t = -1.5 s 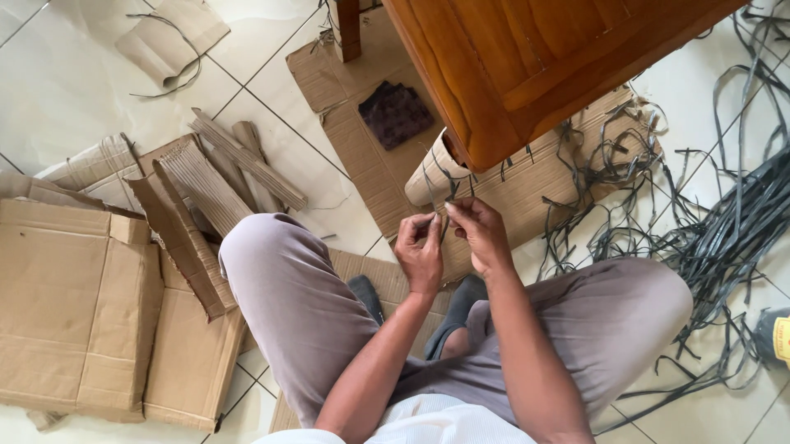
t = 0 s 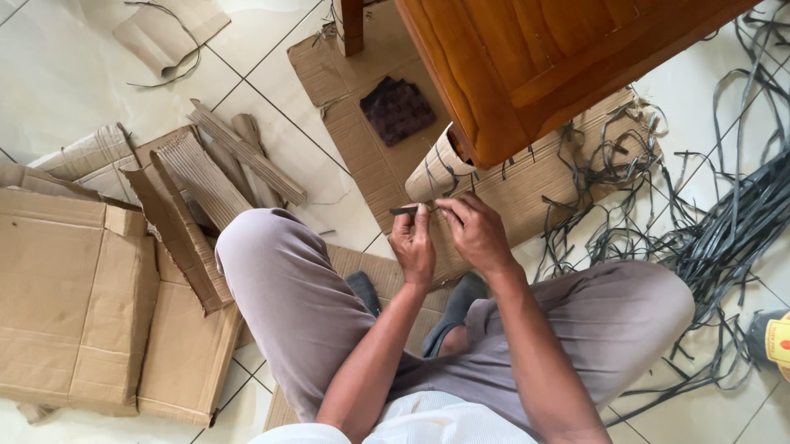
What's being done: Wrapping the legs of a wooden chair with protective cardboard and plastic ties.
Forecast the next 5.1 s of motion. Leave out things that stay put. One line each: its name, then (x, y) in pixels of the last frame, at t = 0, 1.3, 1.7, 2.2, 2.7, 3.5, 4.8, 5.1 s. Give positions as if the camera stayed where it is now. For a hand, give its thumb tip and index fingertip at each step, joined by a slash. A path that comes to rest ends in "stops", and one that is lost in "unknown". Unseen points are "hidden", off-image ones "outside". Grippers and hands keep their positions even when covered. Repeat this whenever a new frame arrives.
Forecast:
black plastic tie: (427, 205) (432, 205) (434, 197) (441, 181) (442, 185) (453, 186) (442, 183) (444, 182)
small silver cutter: hidden hidden hidden hidden hidden hidden (453, 202) (447, 217)
left hand: (422, 209)/(424, 208) (431, 212)/(428, 202) (422, 198)/(415, 199) (408, 178)/(408, 185) (405, 180)/(410, 188) (403, 165)/(408, 178) (433, 187)/(434, 184) (437, 185)/(435, 188)
right hand: (445, 213)/(440, 202) (444, 211)/(440, 202) (453, 203)/(453, 196) (468, 187)/(470, 185) (459, 199)/(452, 195) (467, 195)/(458, 194) (445, 196)/(444, 186) (444, 200)/(445, 190)

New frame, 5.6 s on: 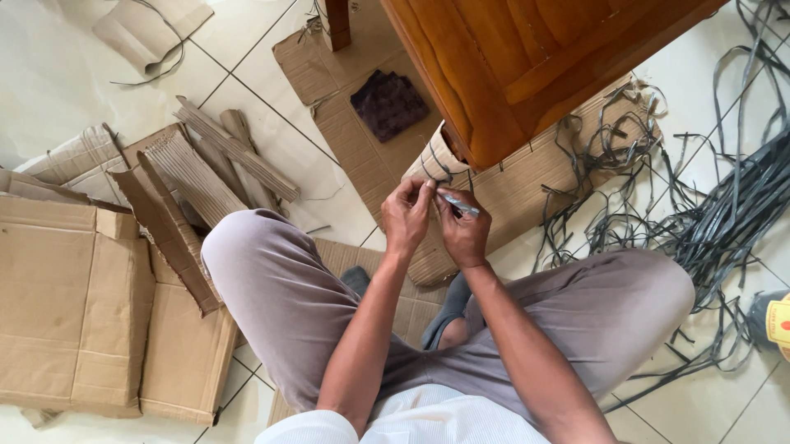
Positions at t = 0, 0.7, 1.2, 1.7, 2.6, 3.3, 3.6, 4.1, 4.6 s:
left hand: (430, 181)/(428, 185) (430, 182)/(429, 187) (424, 184)/(422, 191) (426, 187)/(425, 186) (422, 171)/(423, 173) (420, 176)/(421, 165) (430, 187)/(416, 138) (446, 164)/(427, 141) (448, 156)/(420, 137)
right hand: (439, 197)/(441, 189) (440, 193)/(441, 186) (436, 193)/(437, 185) (435, 196)/(436, 188) (443, 196)/(448, 194) (440, 196)/(451, 180) (438, 189)/(449, 166) (440, 194)/(446, 157) (453, 191)/(457, 154)

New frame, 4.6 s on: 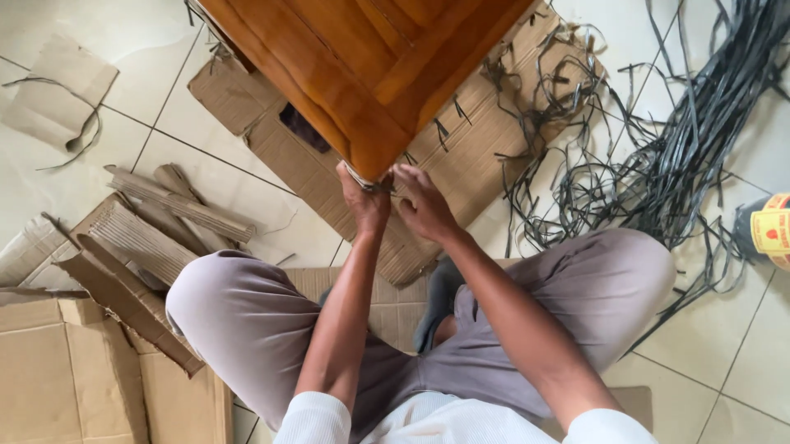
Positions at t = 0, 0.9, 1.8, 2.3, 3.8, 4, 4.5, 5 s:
black plastic tie: hidden (543, 173) (443, 216) (441, 208) (362, 160) (360, 164) (376, 180) (377, 194)
left hand: (389, 169)/(355, 157) (418, 220)/(415, 220) (440, 211)/(443, 217) (406, 202)/(411, 204) (348, 156)/(339, 129) (339, 160)/(345, 150) (348, 190)/(346, 185) (359, 196)/(359, 196)
right hand: (404, 202)/(396, 165) (520, 187)/(528, 176) (447, 222)/(449, 214) (473, 211)/(479, 218) (385, 155)/(381, 128) (386, 161)/(380, 137) (402, 170)/(399, 173) (394, 187)/(392, 193)

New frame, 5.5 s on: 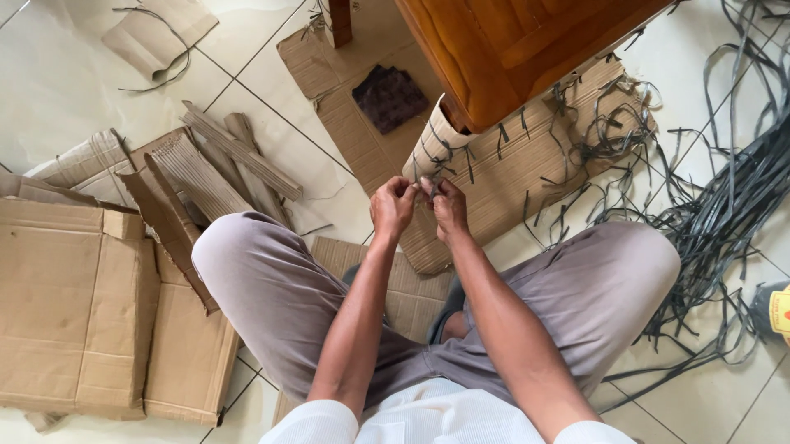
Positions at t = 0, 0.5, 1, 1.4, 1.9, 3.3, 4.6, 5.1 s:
left hand: (415, 185)/(410, 185) (423, 192)/(417, 194) (411, 187)/(416, 184) (413, 188)/(419, 191) (409, 184)/(408, 192) (409, 188)/(412, 191) (398, 166)/(402, 176) (397, 151)/(399, 158)
right hand: (423, 181)/(425, 188) (424, 175)/(422, 179) (423, 181)/(423, 186) (425, 193)/(427, 192) (432, 197)/(424, 186) (423, 192)/(420, 185) (437, 187)/(430, 189) (444, 183)/(439, 187)

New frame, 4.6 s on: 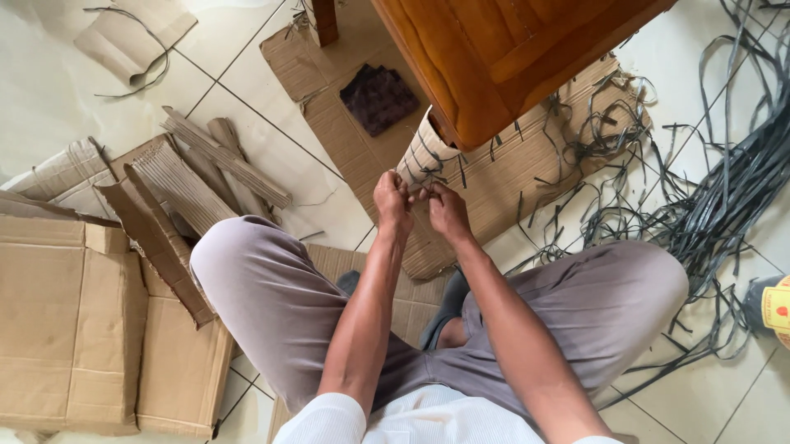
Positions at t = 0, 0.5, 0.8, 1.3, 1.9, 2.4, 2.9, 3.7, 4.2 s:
left hand: (391, 171)/(396, 181) (390, 155)/(392, 162) (389, 163)/(392, 171) (389, 176)/(398, 187) (406, 190)/(417, 198) (413, 186)/(414, 182) stops

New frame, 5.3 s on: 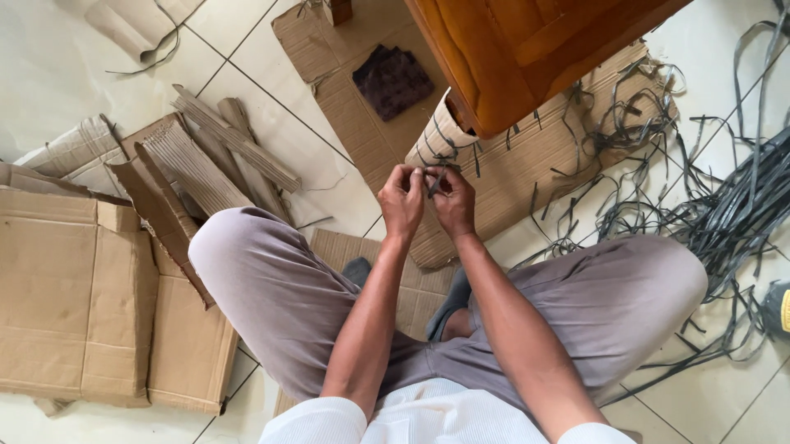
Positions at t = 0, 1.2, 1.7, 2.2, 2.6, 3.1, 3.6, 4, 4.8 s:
left hand: (419, 169)/(418, 172) (416, 163)/(415, 160) (416, 159)/(416, 158) (426, 166)/(426, 161) (422, 172)/(419, 161) (442, 196)/(442, 191) (469, 223)/(467, 217) (480, 235)/(479, 222) (479, 221)/(477, 216)
right hand: (427, 178)/(429, 169) (430, 177)/(433, 173) (432, 183)/(433, 180) (430, 183)/(432, 179) (434, 185)/(435, 181) (449, 194)/(448, 188) (486, 207)/(488, 206) (529, 202)/(541, 196) (520, 200)/(522, 191)

